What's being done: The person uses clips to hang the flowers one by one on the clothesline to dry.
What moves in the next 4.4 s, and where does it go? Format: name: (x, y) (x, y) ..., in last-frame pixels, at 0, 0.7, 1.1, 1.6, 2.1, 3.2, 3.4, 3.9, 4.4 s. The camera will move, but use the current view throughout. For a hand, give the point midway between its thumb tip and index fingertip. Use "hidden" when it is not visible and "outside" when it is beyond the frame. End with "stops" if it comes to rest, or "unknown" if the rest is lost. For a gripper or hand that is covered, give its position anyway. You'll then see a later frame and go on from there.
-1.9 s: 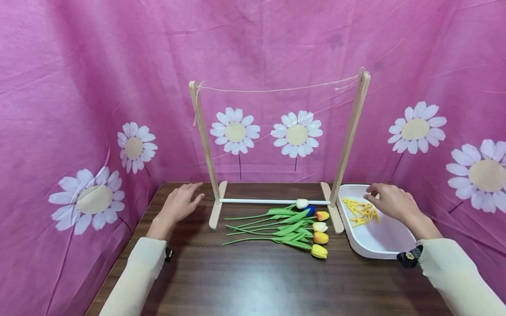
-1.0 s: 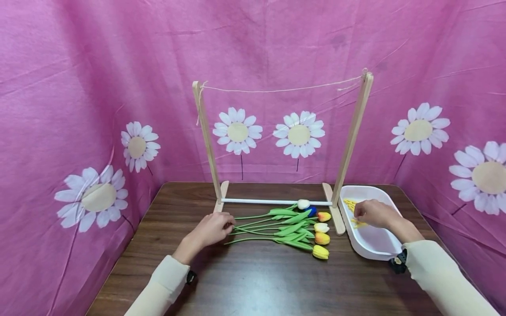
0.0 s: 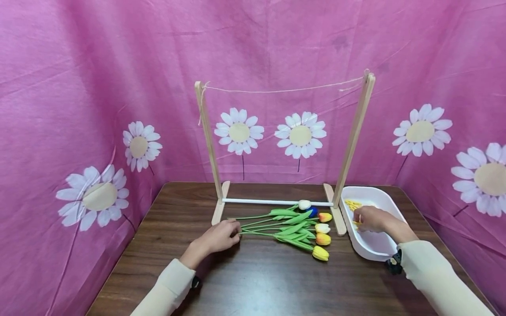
yellow tulip: (286, 240) (287, 235) (283, 231) (280, 228) (272, 224) (241, 182) (236, 173) (229, 157) (228, 146)
yellow clothes clip: hidden (361, 213) (364, 201) (357, 195) (343, 191) (289, 164) (277, 156) (255, 128) (240, 100)
left hand: (244, 238) (250, 225) (250, 214) (256, 204) (262, 197) (240, 145) (237, 136) (234, 118) (230, 104)
right hand: (367, 230) (366, 219) (364, 205) (359, 200) (344, 196) (294, 165) (281, 157) (260, 124) (247, 90)

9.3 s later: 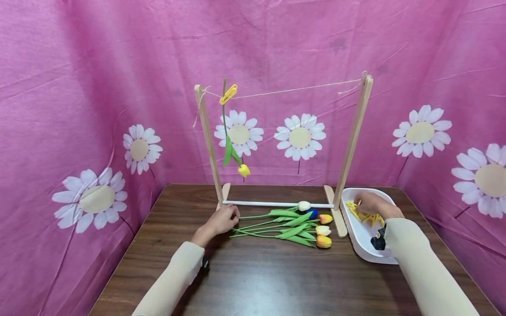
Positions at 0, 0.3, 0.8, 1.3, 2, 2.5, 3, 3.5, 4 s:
white tulip: (274, 213) (273, 213) (273, 212) (273, 208) (269, 201) (262, 197) (260, 192) (256, 187) (257, 175)
yellow clothes clip: hidden hidden (355, 207) (356, 197) (363, 181) (364, 168) (369, 153) (351, 151) (322, 148)
left hand: (241, 221) (242, 221) (244, 217) (246, 209) (246, 189) (256, 188) (258, 181) (257, 171) (259, 155)
right hand: (366, 211) (366, 212) (365, 211) (367, 198) (366, 184) (368, 164) (372, 148) (355, 145) (325, 146)

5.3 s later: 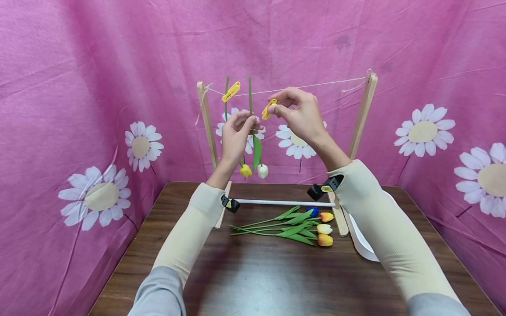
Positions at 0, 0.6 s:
yellow clothes clip: (269, 109) (259, 89)
right hand: (274, 102) (265, 78)

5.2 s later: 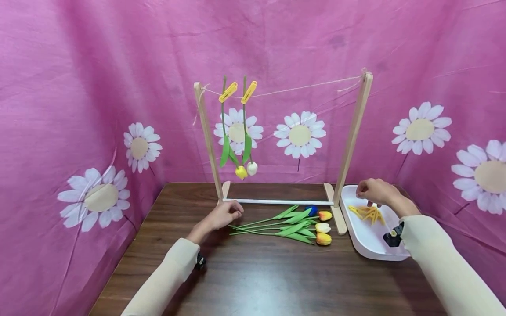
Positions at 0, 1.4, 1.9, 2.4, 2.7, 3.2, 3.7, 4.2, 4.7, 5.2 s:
blue tulip: (282, 216) (280, 212) (279, 210) (277, 206) (273, 203) (269, 199) (265, 195) (263, 188) (264, 176) (266, 164)
yellow clothes clip: hidden (355, 214) (352, 207) (351, 190) (354, 181) (354, 171) (362, 156) (342, 154) (320, 149) (302, 139)
left hand: (245, 215) (251, 218) (250, 214) (250, 201) (250, 191) (260, 188) (263, 179) (265, 167) (271, 151) (275, 134)
right hand: (365, 198) (366, 218) (363, 212) (361, 191) (360, 184) (363, 173) (369, 154) (351, 151) (327, 147) (307, 137)

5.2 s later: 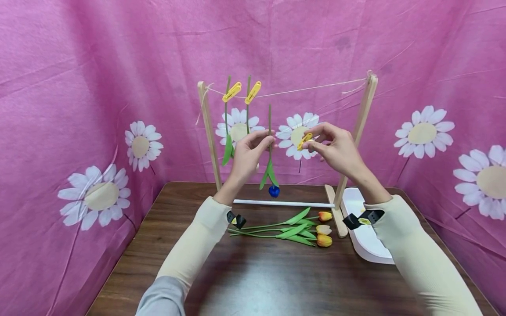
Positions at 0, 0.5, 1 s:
blue tulip: (270, 165) (271, 153) hidden
yellow clothes clip: (305, 140) (292, 124) hidden
left hand: (278, 135) (280, 118) unknown
right hand: (311, 139) (298, 120) unknown

